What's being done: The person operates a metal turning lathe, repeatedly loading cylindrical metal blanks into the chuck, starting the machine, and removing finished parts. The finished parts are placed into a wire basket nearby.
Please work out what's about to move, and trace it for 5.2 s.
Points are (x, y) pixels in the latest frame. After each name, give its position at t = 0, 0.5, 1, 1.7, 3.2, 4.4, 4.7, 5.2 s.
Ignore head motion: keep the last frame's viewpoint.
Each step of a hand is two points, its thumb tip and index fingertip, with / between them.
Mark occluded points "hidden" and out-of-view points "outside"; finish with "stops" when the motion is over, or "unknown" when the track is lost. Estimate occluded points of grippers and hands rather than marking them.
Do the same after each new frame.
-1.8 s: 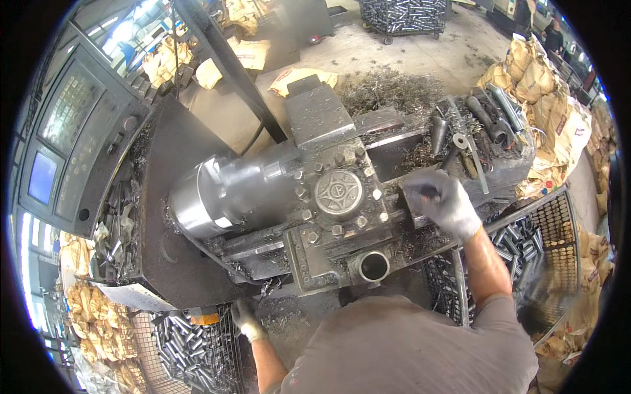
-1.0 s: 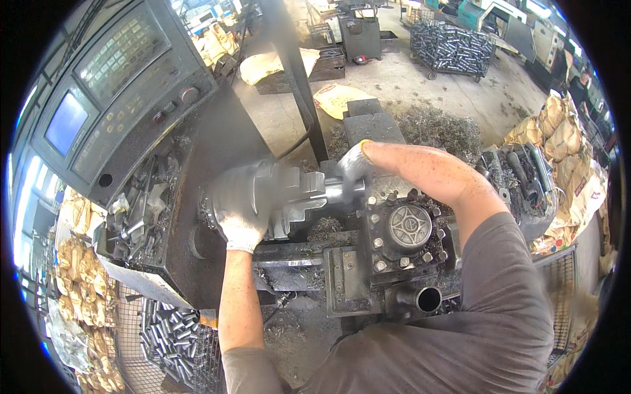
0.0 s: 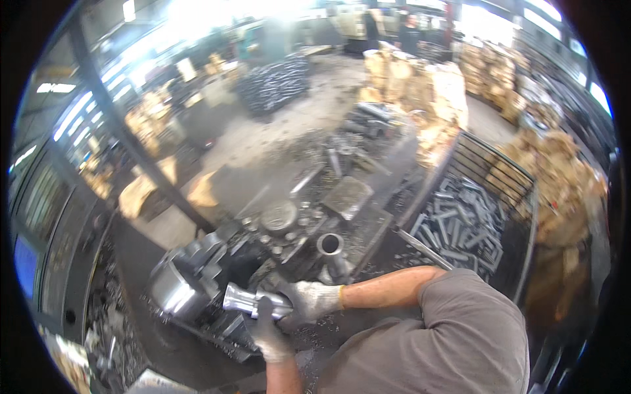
flared steel tube: (254, 302) (361, 293) hidden hidden hidden hidden hidden hidden
flared steel tube: (333, 255) (333, 255) (337, 253) (255, 342) (229, 244) (226, 241) (226, 241) hidden
steel half sleeve: (275, 300) (300, 302) (300, 302) (276, 299) hidden hidden hidden hidden
steel half sleeve: (271, 311) (290, 326) (289, 329) (262, 345) hidden hidden hidden hidden
left hand: (264, 299)/(259, 290) (275, 315)/(280, 306) (272, 318)/(281, 309) (236, 336)/(249, 322) outside (140, 312)/(119, 302) (107, 265)/(83, 253) outside
right hand: (283, 324)/(277, 296) (391, 305)/(390, 297) (334, 275)/(332, 244) (274, 304)/(275, 294) (247, 250)/(244, 239) (323, 295)/(313, 289) (341, 303)/(332, 295) (334, 355)/(325, 355)

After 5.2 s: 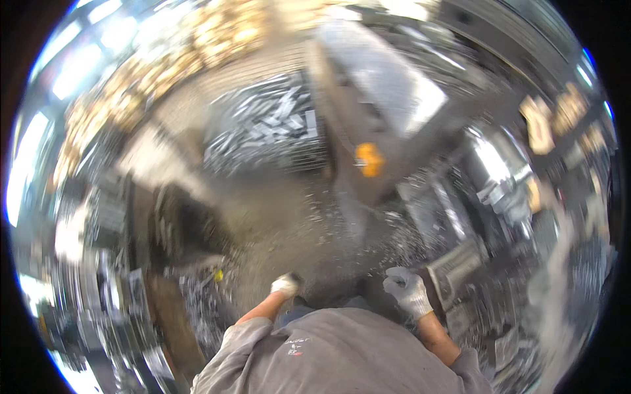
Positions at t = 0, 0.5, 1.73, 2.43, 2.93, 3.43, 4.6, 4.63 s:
flared steel tube: hidden hidden (113, 367) (113, 367) (113, 367) (125, 369) (149, 361) (149, 358)
left hand: (298, 283)/(296, 280) outside (272, 364)/(281, 362) (258, 377)/(267, 379) (301, 328)/(308, 330) (236, 378)/(242, 378) (169, 384)/(166, 374) (171, 386)/(168, 376)
right hand: (386, 283)/(387, 274) (246, 301)/(245, 292) (112, 353)/(114, 356) (68, 328)/(69, 329) (114, 360)/(115, 359) (135, 363)/(136, 361) (171, 359)/(168, 354) (171, 358)/(167, 353)

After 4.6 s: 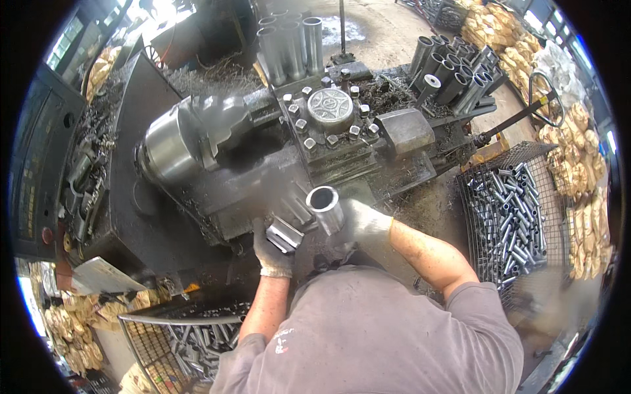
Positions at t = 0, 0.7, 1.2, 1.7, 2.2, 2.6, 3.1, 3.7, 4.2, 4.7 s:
flared steel tube: (327, 211) (365, 185) stops
flared steel tube: (314, 45) (320, 39) (242, 70) (253, 231) (274, 192) (268, 95) (253, 103) (262, 104) stops
steel half sleeve: (284, 234) (287, 230) (225, 162) hidden hidden hidden hidden hidden hidden hidden
left hand: (261, 217)/(276, 207) (260, 222)/(278, 205) (251, 165)/(201, 147) (225, 216)/(245, 213) (258, 181)/(279, 169) (260, 194)/(257, 185) (204, 298)/(210, 297) (188, 299)/(195, 296) (74, 213)/(54, 205) (143, 239)/(132, 232)
right hand: (332, 240)/(328, 219) (324, 47)/(321, 29) (244, 90)/(250, 76) (301, 206)/(307, 195) (278, 236)/(276, 195) (292, 83)/(282, 78) (269, 122)/(262, 109) (276, 94)/(272, 75) (413, 119)/(411, 112) (411, 171)/(409, 160)

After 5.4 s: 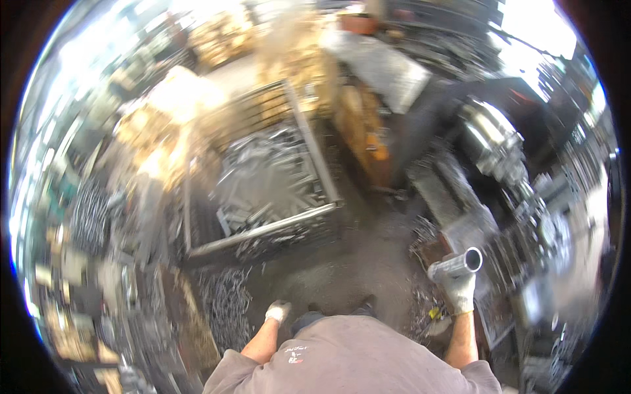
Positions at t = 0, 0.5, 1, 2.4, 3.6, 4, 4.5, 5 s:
flared steel tube: hidden hidden (123, 359) (123, 359) (75, 330) (157, 374) (189, 284) hidden
flared steel tube: (456, 265) (227, 304) (143, 321) (136, 330) (136, 330) (136, 330) (136, 330) (154, 354)
steel half sleeve: hidden hidden hidden hidden (82, 318) (164, 366) (169, 363) (169, 363)
steel half sleeve: hidden hidden hidden hidden (86, 324) (171, 371) (190, 378) (184, 378)
left hand: (291, 305)/(289, 304) (258, 364)/(262, 365) outside outside outside (156, 372)/(162, 365) (182, 387)/(178, 375) (167, 383)/(174, 368)
right hand: (439, 271)/(443, 266) (250, 311)/(243, 303) (163, 327)/(160, 319) (96, 320)/(95, 315) (92, 329)/(82, 318) (158, 369)/(167, 371) (204, 276)/(203, 267) (165, 353)/(155, 353)

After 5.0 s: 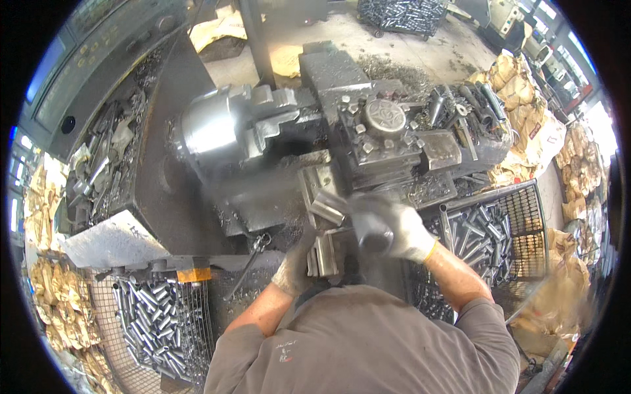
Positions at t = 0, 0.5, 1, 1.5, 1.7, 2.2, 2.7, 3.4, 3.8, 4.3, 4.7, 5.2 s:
flared steel tube: (371, 229) (292, 190) (311, 85) (305, 104) (311, 106) (310, 103) (310, 103) hidden hidden hidden hidden hidden
steel half sleeve: (328, 207) (309, 204) (325, 80) hidden hidden hidden hidden hidden hidden hidden hidden hidden
steel half sleeve: (322, 255) (326, 171) (329, 92) hidden hidden hidden hidden hidden hidden hidden hidden hidden
left hand: (304, 220)/(330, 227) (272, 197)/(293, 187) (325, 177)/(326, 172) (210, 280)/(222, 275) (193, 294)/(204, 293) (186, 292)/(179, 293) (153, 71)/(129, 47) (321, 393)/(323, 390) (482, 378)/(482, 367) outside/(431, 392) outside/(301, 392) (207, 392)/(209, 391)
right hand: (364, 232)/(358, 208) (309, 220)/(315, 201) (355, 99)/(337, 74) (319, 121)/(310, 107) (329, 118)/(335, 109) (349, 90)/(343, 68) (398, 197)/(393, 177) (288, 330)/(279, 323) (300, 392)/(292, 389) outside/(291, 393) (212, 375)/(210, 371) (168, 358)/(171, 354)

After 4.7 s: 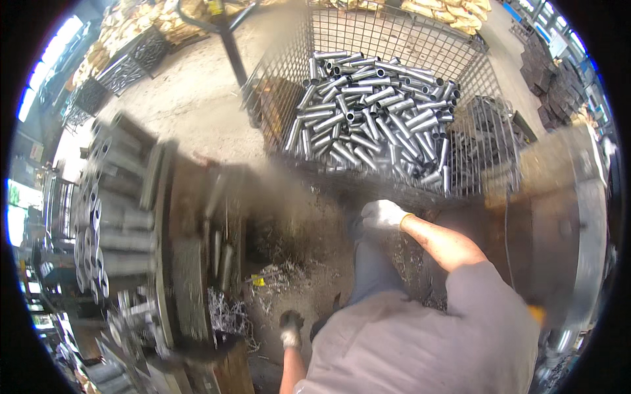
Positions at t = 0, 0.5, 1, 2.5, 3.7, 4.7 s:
flared steel tube: hidden (346, 102) hidden outside outside outside
flared steel tube: hidden hidden (320, 113) (106, 372) stops
left hand: (291, 313)/(293, 312) (319, 187)/(316, 187) (321, 225)/(320, 232) outside outside outside
right hand: (365, 224)/(364, 216) (334, 109)/(336, 112) (327, 110)/(325, 113) (103, 372)/(93, 361) outside outside

